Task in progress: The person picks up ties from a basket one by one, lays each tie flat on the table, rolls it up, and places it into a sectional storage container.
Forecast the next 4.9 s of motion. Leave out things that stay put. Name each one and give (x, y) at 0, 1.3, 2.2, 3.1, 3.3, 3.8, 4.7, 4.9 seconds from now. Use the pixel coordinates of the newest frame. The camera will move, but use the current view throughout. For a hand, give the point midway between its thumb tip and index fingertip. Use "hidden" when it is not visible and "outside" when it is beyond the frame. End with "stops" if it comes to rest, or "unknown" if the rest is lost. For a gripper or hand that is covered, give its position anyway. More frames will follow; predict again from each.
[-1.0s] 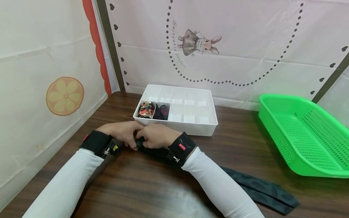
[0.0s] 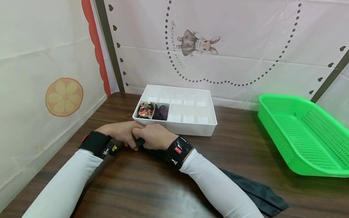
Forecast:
dark patterned necktie: (240, 183) (236, 181) (160, 157) stops

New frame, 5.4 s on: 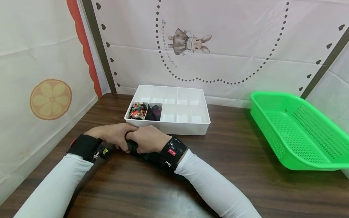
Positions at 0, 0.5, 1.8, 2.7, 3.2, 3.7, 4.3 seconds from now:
dark patterned necktie: (151, 157) (151, 158) (152, 156) (160, 171) (157, 166) (154, 162) (150, 171)

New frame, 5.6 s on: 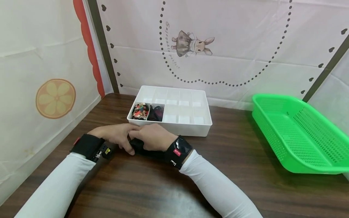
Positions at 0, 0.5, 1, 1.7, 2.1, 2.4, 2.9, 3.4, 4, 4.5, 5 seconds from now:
dark patterned necktie: (146, 153) (150, 156) (143, 154) (148, 155) (148, 155) (146, 152) (142, 149) (144, 150) (141, 148) (142, 146) (140, 145)

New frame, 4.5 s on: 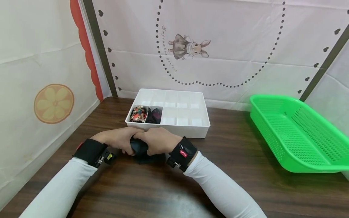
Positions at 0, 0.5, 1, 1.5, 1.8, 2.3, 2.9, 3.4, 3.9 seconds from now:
dark patterned necktie: (140, 149) (138, 148) (136, 146) (138, 146) (137, 145) (139, 139) (144, 119) (153, 110) (173, 128)
left hand: (134, 147) (132, 147) (134, 146) (134, 148) (133, 146) (136, 133) (136, 112) (145, 101) (162, 100)
right hand: (136, 144) (135, 143) (136, 142) (136, 140) (136, 139) (137, 134) (145, 115) (155, 105) (164, 101)

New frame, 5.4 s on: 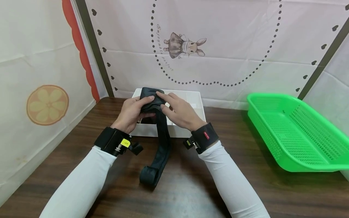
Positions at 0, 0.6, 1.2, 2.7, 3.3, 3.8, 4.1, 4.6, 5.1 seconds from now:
dark patterned necktie: (162, 128) (162, 128) (165, 134) (200, 159) (190, 163) (185, 162) (185, 161) (185, 155) (182, 162)
left hand: (147, 97) (143, 94) (146, 106) (122, 162) (112, 158) (105, 152) (104, 149) (95, 150) (101, 141)
right hand: (153, 99) (150, 105) (152, 100) (242, 149) (240, 160) (245, 154) (230, 145) (246, 148) (231, 169)

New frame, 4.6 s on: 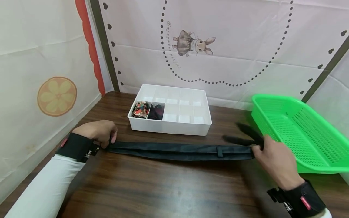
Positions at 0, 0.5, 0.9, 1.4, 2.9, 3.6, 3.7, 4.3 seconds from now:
dark patterned necktie: (191, 152) (188, 158) (182, 159) (205, 162) (207, 165) stops
left hand: (102, 143) (108, 135) (89, 138) (97, 136) (109, 138) (110, 141) (110, 143) (113, 146)
right hand: (251, 147) (237, 167) (183, 149) (119, 137) (111, 133) (113, 136) (112, 139) (113, 144)

